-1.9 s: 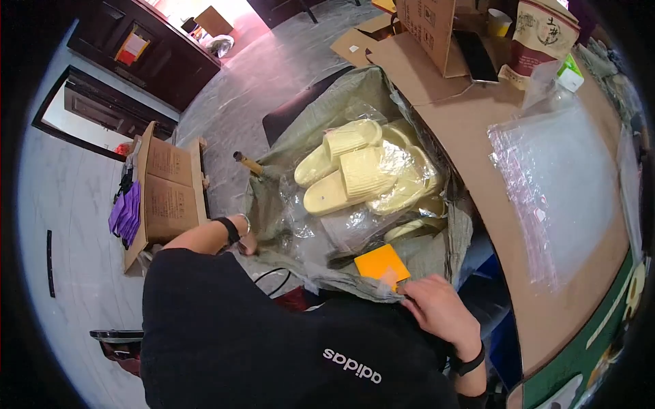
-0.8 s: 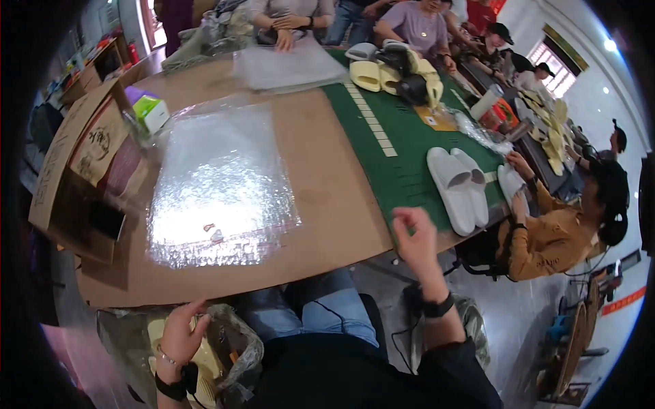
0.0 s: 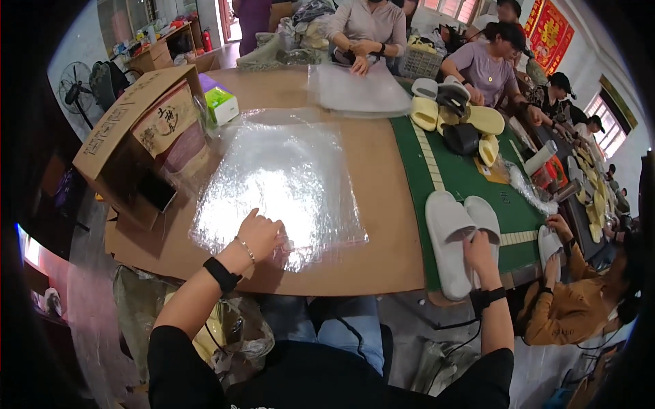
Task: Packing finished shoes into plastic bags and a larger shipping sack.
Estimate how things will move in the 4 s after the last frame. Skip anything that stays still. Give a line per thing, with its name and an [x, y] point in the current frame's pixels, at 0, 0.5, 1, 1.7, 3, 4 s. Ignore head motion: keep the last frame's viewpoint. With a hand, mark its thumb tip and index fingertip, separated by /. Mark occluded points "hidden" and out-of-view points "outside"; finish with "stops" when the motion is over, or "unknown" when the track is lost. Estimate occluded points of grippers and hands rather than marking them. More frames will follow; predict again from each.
pair of white slippers: [461, 240] [414, 255] [363, 291] [340, 264] [320, 209] [309, 211]
clear plastic bag: [285, 194] [286, 196] [287, 200] [297, 194] [309, 214] [313, 220]
left hand: [281, 248]/[277, 230] [277, 232]/[281, 216] [279, 223]/[283, 209] [299, 230]/[308, 215] [279, 276]/[282, 250] [270, 296]/[277, 284]
right hand: [465, 241]/[473, 235] [426, 257]/[434, 261] [379, 295]/[394, 296] [343, 265]/[354, 267] [319, 214]/[321, 210] [376, 277]/[359, 262]

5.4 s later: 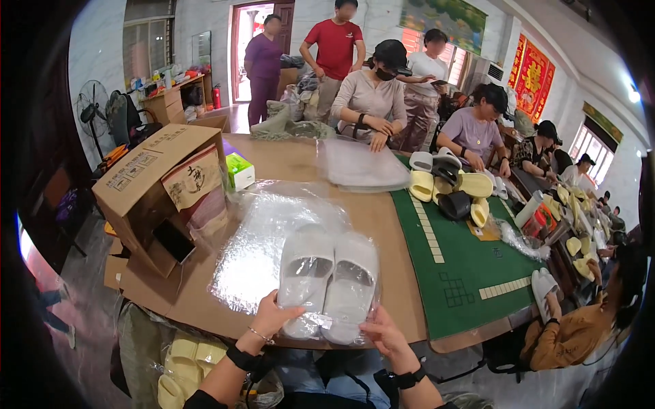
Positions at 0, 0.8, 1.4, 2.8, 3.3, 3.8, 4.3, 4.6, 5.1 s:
pair of white slippers: [327, 284] [143, 363] [194, 369] [187, 347] stops
pair of white slippers: hidden hidden [472, 291] [461, 295] [452, 298] [401, 333] [362, 337] [345, 319] [333, 282]
clear plastic bag: [327, 278] [150, 375] [194, 372] [197, 343] stops
clear plastic bag: hidden [292, 259] [292, 259] [292, 259] [299, 261] [300, 264] [319, 272] [343, 286] [339, 285]
green woven sack: [189, 363] [206, 394] [200, 385] [197, 378] stops
left hand: [304, 311]/[293, 296] outside/[136, 401] [167, 380]/[161, 371] [295, 313]/[300, 293] [304, 307]/[309, 288] [310, 294]/[306, 294] [329, 302]/[342, 287] [353, 338]/[371, 321] [335, 358]/[353, 336]
right hand: [363, 327]/[363, 302] [252, 400]/[234, 386] [262, 407]/[263, 399] [466, 293]/[472, 291] [461, 297]/[464, 300] [420, 341]/[421, 336] [376, 344]/[385, 344] [354, 334]/[356, 327] [331, 296]/[345, 268]

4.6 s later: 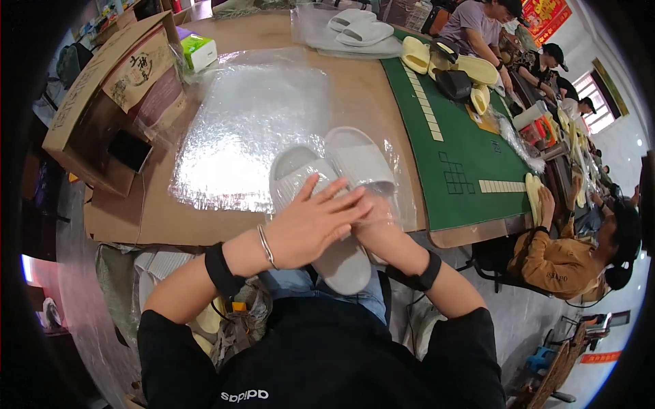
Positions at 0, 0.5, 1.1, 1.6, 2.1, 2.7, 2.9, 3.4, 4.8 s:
pair of white slippers: [333, 199] [316, 152] [317, 150] [317, 150] [313, 151] [286, 171] [186, 209] [168, 322] [174, 339]
clear plastic bag: [327, 158] [323, 158] [322, 171] [317, 165] [313, 157] [298, 171] [203, 211] [175, 322] [178, 340]
green woven sack: [184, 307] [184, 307] [184, 307] [184, 307] [184, 307] [184, 307] [184, 307] [184, 307] [176, 319]
left hand: [346, 226]/[367, 202] [324, 254]/[345, 223] [275, 223]/[278, 237] [251, 212]/[258, 218] [255, 210]/[252, 209] [251, 211]/[257, 190] [162, 278]/[164, 250] [183, 361]/[179, 350] [188, 365]/[181, 368]
right hand: [344, 219]/[347, 210] [313, 171]/[329, 136] [393, 203]/[397, 218] [394, 215]/[390, 219] [364, 214]/[367, 200] [331, 267]/[337, 227] [319, 276]/[313, 239] [268, 304]/[251, 295] [255, 339]/[249, 336]

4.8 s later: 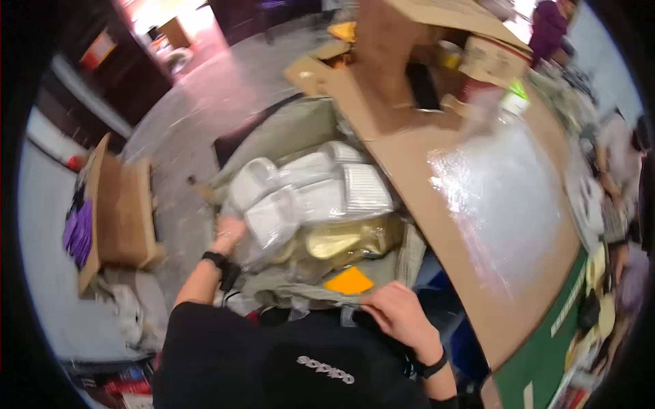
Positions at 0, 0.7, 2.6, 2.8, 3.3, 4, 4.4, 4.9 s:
pair of black slippers: [593, 310] [593, 310] [594, 303] [593, 304] [572, 305] [539, 297] [533, 290] [524, 309]
left hand: [242, 223]/[231, 216] [464, 256]/[481, 236] [470, 274]/[484, 248] [471, 275]/[486, 248] [473, 275]/[487, 247] [472, 271]/[488, 245] [473, 270]/[487, 244] [470, 274]/[488, 252]
right hand: [367, 307]/[368, 301] [503, 330]/[507, 322] [572, 310]/[577, 312] [572, 309]/[576, 309] [544, 305]/[545, 308] [557, 321]/[566, 316] [542, 296]/[550, 286] [538, 311]/[540, 312]

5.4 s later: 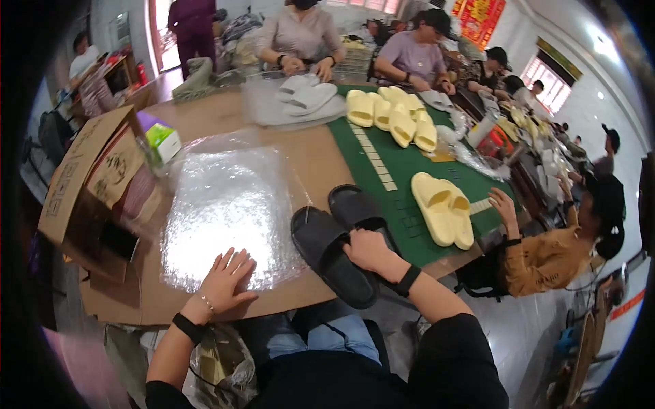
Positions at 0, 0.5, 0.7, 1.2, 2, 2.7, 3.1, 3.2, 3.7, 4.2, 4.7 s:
pair of black slippers: [343, 243] [342, 249] [342, 260] [370, 260] [354, 260] [361, 266] [340, 284] [329, 287] [329, 275] [304, 259] [287, 240]
clear plastic bag: [230, 215] [230, 215] [228, 216] [234, 213] [234, 212] [243, 208] [249, 205] [247, 205] [266, 210] [281, 224] [286, 233]
left hand: [253, 296]/[251, 262] [263, 290]/[258, 258] [259, 284]/[255, 260] [262, 267]/[258, 267] [265, 263]/[265, 262] [257, 238]/[261, 239] [274, 235]/[276, 224] [280, 239]/[283, 224] [289, 257]/[295, 237] [310, 275]/[320, 254] [300, 296]/[307, 268]
right hand: [345, 245]/[355, 237] [346, 247]/[357, 245] [348, 259]/[360, 259] [379, 257]/[389, 260] [368, 262]/[381, 264] [373, 269]/[384, 270] [351, 288]/[365, 285] [341, 288]/[354, 285] [334, 276]/[345, 272] [312, 261]/[316, 257] [290, 243]/[292, 240]

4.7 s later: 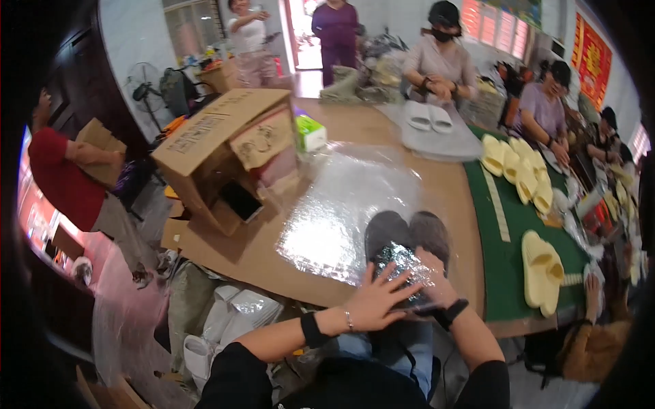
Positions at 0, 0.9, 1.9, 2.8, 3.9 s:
pair of black slippers: [407, 256] [410, 249] [403, 242] [396, 238] [394, 258]
clear plastic bag: [404, 251] [412, 250] [403, 241] [395, 243] [391, 265]
left hand: [402, 308]/[419, 285] [382, 304]/[385, 261] [384, 295]/[370, 263] [350, 281]/[353, 262] [353, 325]/[359, 319]
right hand: [408, 260]/[409, 258] [454, 318]/[472, 297] [417, 299]/[445, 263] [450, 295]/[452, 281] [433, 332]/[438, 322]

